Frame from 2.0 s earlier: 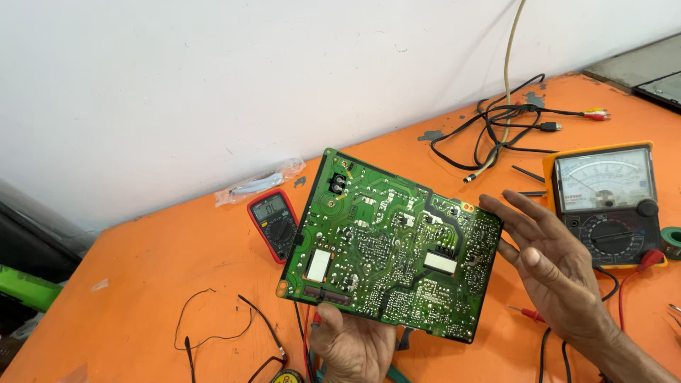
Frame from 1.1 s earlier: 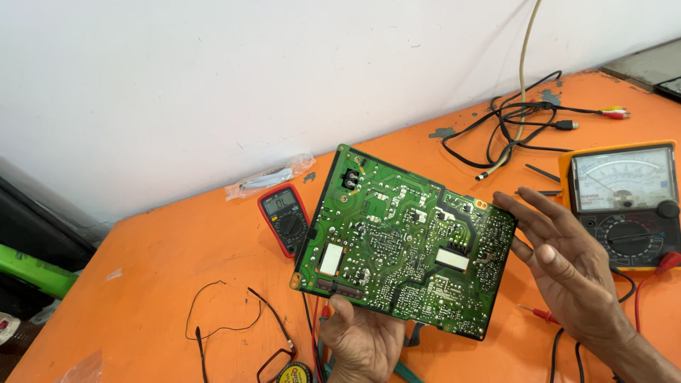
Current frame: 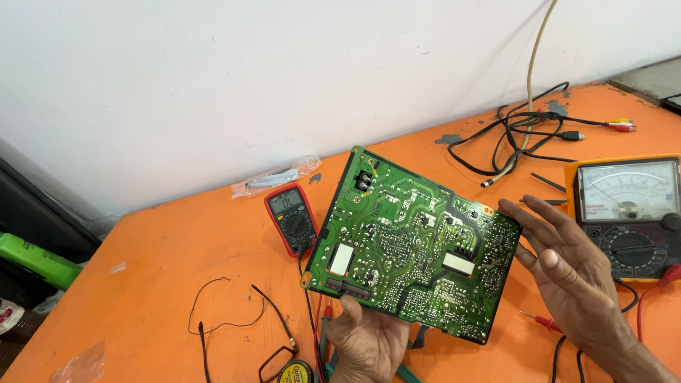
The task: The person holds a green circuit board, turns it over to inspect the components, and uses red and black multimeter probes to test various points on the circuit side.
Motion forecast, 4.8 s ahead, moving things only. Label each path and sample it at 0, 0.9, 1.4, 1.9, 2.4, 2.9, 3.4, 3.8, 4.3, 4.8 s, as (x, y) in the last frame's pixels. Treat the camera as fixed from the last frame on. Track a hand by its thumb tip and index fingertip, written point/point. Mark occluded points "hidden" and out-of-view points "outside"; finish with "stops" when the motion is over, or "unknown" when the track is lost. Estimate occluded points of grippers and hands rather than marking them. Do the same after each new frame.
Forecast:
left hand: (346, 293)/(373, 253) (349, 297)/(371, 252) (350, 297)/(371, 252) (351, 297)/(372, 253) (351, 299)/(372, 253) (354, 300)/(375, 252) (350, 287)/(378, 248) (318, 299)/(365, 243) (297, 294)/(369, 243) (304, 280)/(358, 240)

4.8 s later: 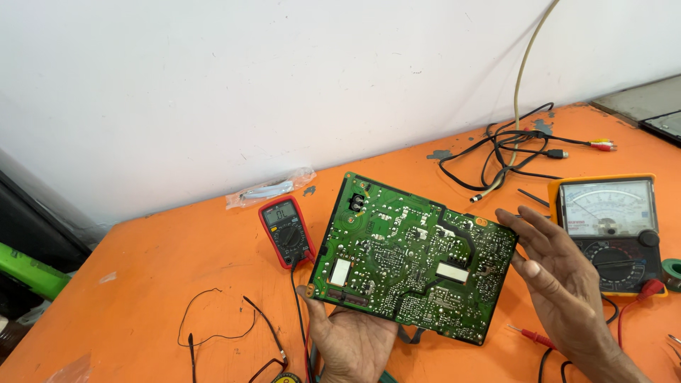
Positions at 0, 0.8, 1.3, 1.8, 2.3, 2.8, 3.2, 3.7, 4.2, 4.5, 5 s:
green circuit board: (412, 260) (411, 260) (410, 257) (413, 258) (416, 267) (434, 278) (521, 340) (524, 347) stops
left hand: (299, 288)/(352, 250) (293, 294)/(347, 248) (296, 286)/(346, 245) (302, 290)/(343, 252) (301, 281)/(335, 258) (331, 329)/(373, 281) outside outside outside outside outside
right hand: (529, 261)/(524, 211) (526, 264)/(522, 213) (524, 267)/(519, 214) (534, 267)/(527, 212) (532, 267)/(528, 212) (565, 250)/(522, 214) (578, 249)/(527, 211) (562, 257)/(526, 208) (561, 260)/(527, 206) (562, 260)/(526, 207) (569, 252)/(529, 207)

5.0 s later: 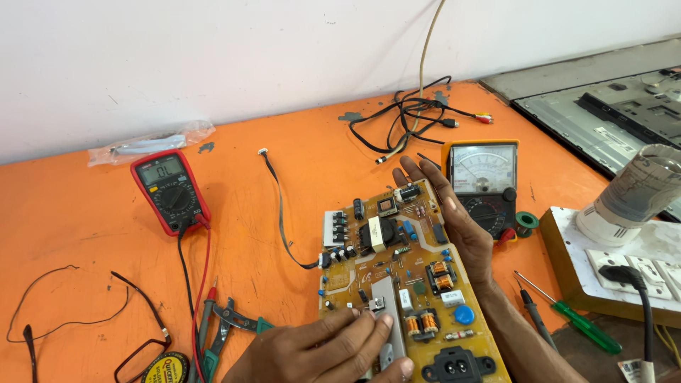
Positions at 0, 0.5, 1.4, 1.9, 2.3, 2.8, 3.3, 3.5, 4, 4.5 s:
left hand: (375, 348)/(410, 354) (379, 355)/(418, 362) (378, 352)/(420, 364) (384, 356)/(419, 364) (382, 354)/(418, 363) (394, 352)/(419, 359) (394, 360)/(413, 361) (393, 356)/(412, 361) (391, 357)/(405, 367) (374, 378)/outside

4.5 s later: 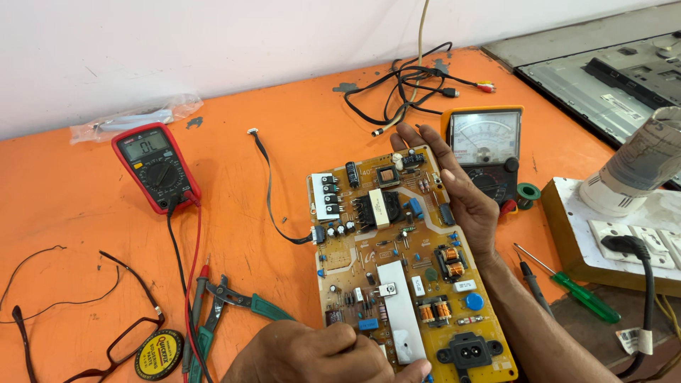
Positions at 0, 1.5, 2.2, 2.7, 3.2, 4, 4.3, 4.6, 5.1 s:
green circuit board: (402, 264) (307, 182) (309, 184) (307, 186) stops
left hand: (374, 350)/(419, 364) (203, 226)/(240, 216) (213, 224)/(249, 223) (216, 225)/(250, 223) (217, 225)/(251, 224) (212, 224)/(247, 225) (213, 224)/(247, 227) (211, 225)/(246, 226) (211, 224)/(245, 232)

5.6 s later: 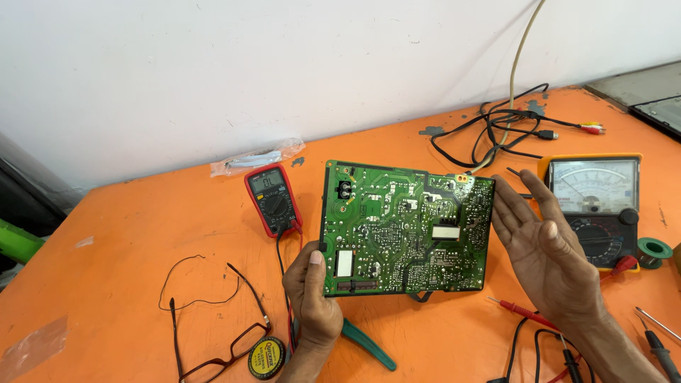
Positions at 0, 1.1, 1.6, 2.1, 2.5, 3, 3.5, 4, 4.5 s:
green circuit board: (406, 231) (408, 238) (411, 255) stops
red multimeter probe: (526, 313) (526, 313) (526, 313) (550, 331) (494, 300) (441, 339) (434, 335) (392, 331) (420, 361)
black multimeter probe: (572, 367) (566, 374) outside outside outside outside outside (549, 376) (551, 365)
small black four-pin component: hidden outside outside outside outside outside outside outside (523, 378)
left hand: (314, 254)/(338, 259) (347, 246)/(345, 264) (377, 277)/(369, 276) (522, 334)/(526, 325) (492, 300)/(501, 295) (463, 360)/(466, 351) (452, 352)/(463, 347) (424, 337)/(435, 324) (457, 358)/(454, 346)
right hand: (551, 223)/(521, 173) outside/(577, 356) outside outside outside outside outside outside outside/(540, 375)

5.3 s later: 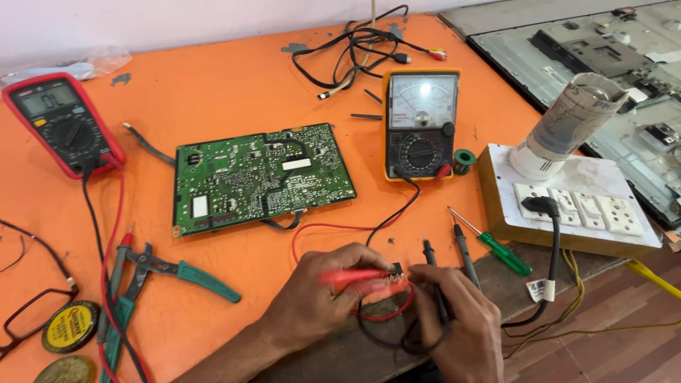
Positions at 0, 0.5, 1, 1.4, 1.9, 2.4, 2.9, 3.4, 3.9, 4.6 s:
red multimeter probe: (353, 276) (352, 295) (348, 290) (350, 299) (356, 270) (360, 267) (364, 277) (362, 266) stops
black multimeter probe: (435, 277) (447, 302) (440, 315) (445, 319) (439, 318) (440, 321) (441, 322) stops
left hand: (383, 287)/(384, 272) (376, 296)/(385, 277) (374, 299)/(378, 283) (379, 310)/(390, 294) (370, 283)/(381, 272) (365, 278)/(382, 267) (371, 289)/(384, 278) (370, 275)/(380, 267) (367, 279)/(379, 271) (371, 279)/(380, 273)
right hand: (416, 284)/(418, 268) (442, 302)/(436, 279) (435, 312)/(431, 291) (435, 309)/(433, 297) (430, 308)/(428, 296) (427, 306)/(427, 296) (425, 289)/(425, 279) (427, 292)/(428, 282) (437, 302)/(436, 294) (433, 303)/(433, 297)

